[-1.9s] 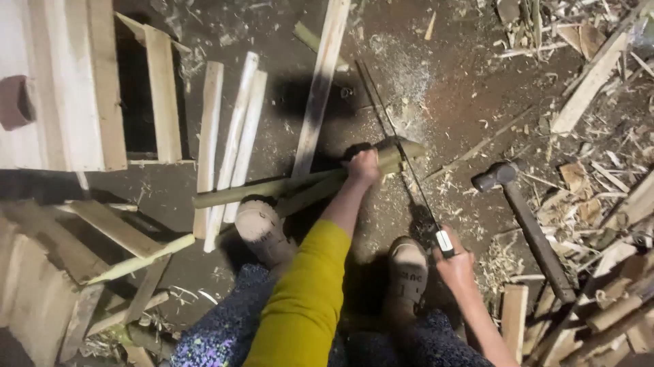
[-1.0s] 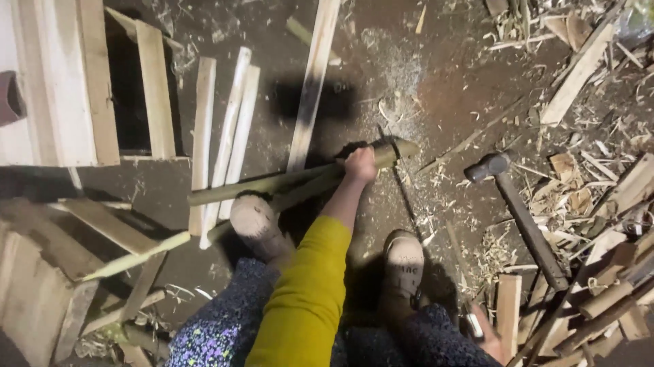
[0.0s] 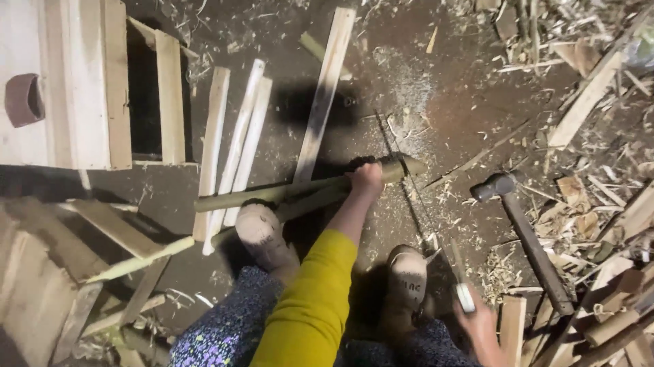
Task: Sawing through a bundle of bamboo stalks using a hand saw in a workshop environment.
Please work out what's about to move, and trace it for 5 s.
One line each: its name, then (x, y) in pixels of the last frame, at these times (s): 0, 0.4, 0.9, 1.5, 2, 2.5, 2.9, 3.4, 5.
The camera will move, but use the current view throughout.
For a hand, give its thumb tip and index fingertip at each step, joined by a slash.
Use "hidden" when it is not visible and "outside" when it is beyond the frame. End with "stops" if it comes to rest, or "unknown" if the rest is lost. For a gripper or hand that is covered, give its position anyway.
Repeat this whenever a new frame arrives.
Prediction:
hand saw with white handle: (429, 219) (442, 247) (411, 179) (410, 169) (448, 243) (436, 229) (447, 222) (446, 213) hidden
bundle of green bamboo stalks: (310, 191) (312, 193) (312, 194) (313, 193) (315, 192) (311, 191) (320, 178) (312, 175) (312, 185)
left hand: (372, 167)/(379, 176) (376, 180)/(378, 174) (376, 183)/(379, 176) (381, 180)/(381, 182) (375, 188)/(380, 176) (378, 181)/(377, 175) (379, 177)/(374, 152) (390, 170)/(390, 133) (386, 161)/(385, 153)
right hand: (460, 305)/(468, 283) (474, 339)/(483, 315) (442, 256)/(447, 233) (432, 241)/(441, 224) (479, 341)/(486, 313) (458, 321)/(470, 296) (463, 315)/(473, 290) (460, 302)/(486, 278) unknown

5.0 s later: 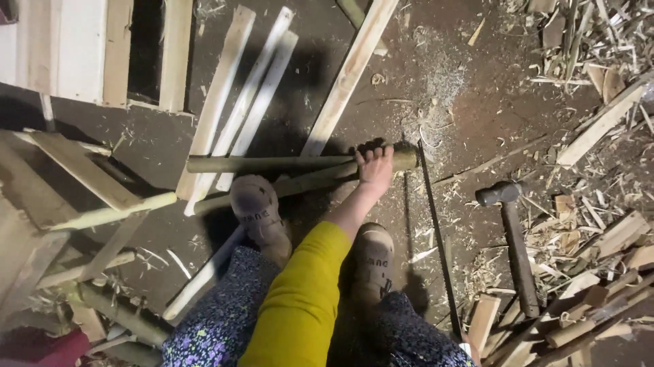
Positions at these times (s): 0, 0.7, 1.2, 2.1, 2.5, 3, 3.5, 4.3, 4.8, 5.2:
hand saw with white handle: hidden (438, 221) (424, 199) (421, 197) (414, 171) (434, 226) (436, 238) (436, 249) (427, 218) (403, 166)
bundle of green bamboo stalks: (302, 171) (298, 169) (304, 178) (301, 179) (299, 179) (300, 178) (302, 177) (301, 177) (301, 180) (293, 184)
left hand: (386, 164)/(387, 156) (394, 165)/(389, 150) (387, 170)/(386, 172) (385, 174)/(385, 174) (385, 165)/(384, 165) (391, 174)/(388, 172) (390, 176)/(389, 172) (390, 174)/(385, 168) (388, 168)/(386, 173) (378, 169)/(377, 168)

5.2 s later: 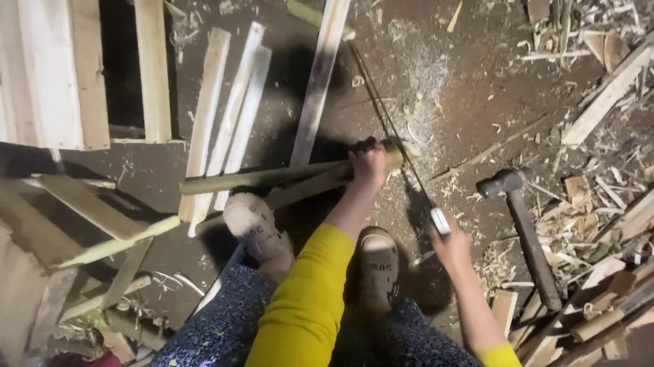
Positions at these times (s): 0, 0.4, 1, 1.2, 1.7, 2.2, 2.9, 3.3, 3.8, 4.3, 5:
hand saw with white handle: (403, 151) (436, 235) (415, 175) (432, 229) (408, 151) (434, 218) (432, 228) (435, 233) (439, 232) (424, 197) (434, 232)
left hand: (376, 157)/(376, 156) (388, 160)/(382, 164) (379, 158)/(379, 162) (384, 155)/(380, 162) (380, 156)/(382, 154) (379, 138)/(367, 152) (380, 161)/(379, 152) (382, 169)/(378, 148) (386, 165)/(381, 154) stops
right hand: (433, 232)/(444, 221) (454, 319)/(465, 298) (439, 250)/(446, 227) (456, 316)/(467, 294) (430, 231)/(441, 219) (459, 303)/(469, 283) (455, 320)/(464, 301) (457, 326)/(470, 306) (455, 322)/(466, 306) (440, 282)/(452, 257) (451, 329)/(462, 310)

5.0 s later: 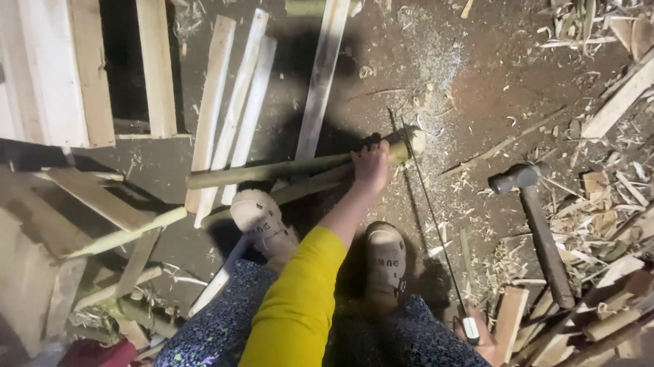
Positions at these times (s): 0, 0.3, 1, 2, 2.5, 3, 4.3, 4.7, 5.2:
hand saw with white handle: (437, 230) (431, 219) (420, 202) hidden hidden outside (422, 198) (417, 186) (418, 217)
bundle of green bamboo stalks: (301, 173) (297, 170) (293, 168) (282, 153) (282, 153) (282, 153) (296, 146) (290, 145) (290, 146)
left hand: (386, 163)/(384, 154) (385, 157)/(383, 151) (383, 156)/(380, 142) (368, 206)/(373, 180) (373, 217)/(374, 193) (372, 223)/(368, 197) (384, 158)/(383, 119) (380, 140)/(378, 139) (373, 132)/(372, 130)
right hand: (458, 328)/(469, 308) (449, 311)/(460, 291) (431, 287)/(438, 266) unknown

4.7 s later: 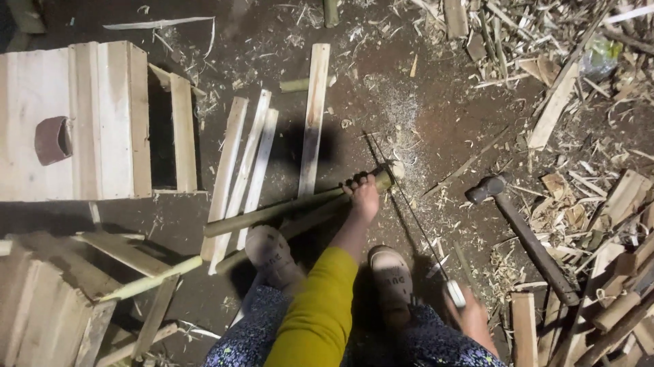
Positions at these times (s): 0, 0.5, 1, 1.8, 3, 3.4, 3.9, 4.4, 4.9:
hand saw with white handle: (417, 224) (427, 254) (418, 230) (427, 261) (416, 233) (419, 231) (420, 239) (416, 228) (416, 238)
left hand: (375, 191)/(373, 190) (367, 185)/(366, 183) (377, 196)/(368, 183) (374, 198)/(366, 182) (374, 201)/(367, 186) (368, 195)/(368, 186) (377, 208)/(371, 187) (366, 195)/(365, 187) (369, 207)/(367, 187)
right hand: (449, 296)/(456, 282) (463, 325)/(471, 304) (457, 301)/(461, 281) (468, 336)/(477, 317) (451, 300)/(456, 278) (452, 296)/(457, 279) (459, 315)/(463, 298) (451, 297)/(454, 280) (450, 307)/(457, 288)

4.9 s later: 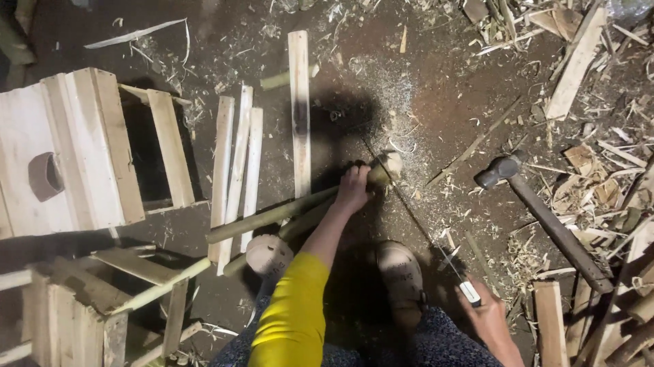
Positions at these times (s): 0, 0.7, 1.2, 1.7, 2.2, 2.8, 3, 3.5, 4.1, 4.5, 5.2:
hand saw with white handle: (421, 222) (421, 215) (403, 182) (431, 223) (440, 246) (432, 233) (437, 240) (418, 215) (400, 190) (412, 202) (432, 227)
left hand: (370, 193)/(367, 172) (376, 176)/(370, 178) (372, 183)/(368, 174) (371, 181)/(370, 169) (376, 182)/(370, 172) (367, 183)/(369, 169) (371, 184)/(368, 166) (369, 181)/(368, 177) (371, 191)/(368, 173) (372, 188)/(367, 172) (371, 177)/(364, 165)
right hand: (458, 293)/(465, 273) (464, 293)/(471, 271) (437, 246)/(445, 232) (476, 298)/(481, 277) (482, 324)/(487, 299) (476, 322)/(484, 295) (474, 320)/(481, 299) (463, 292)/(466, 272) (437, 252)/(440, 237) (456, 272)/(458, 255) (483, 312)/(487, 288)

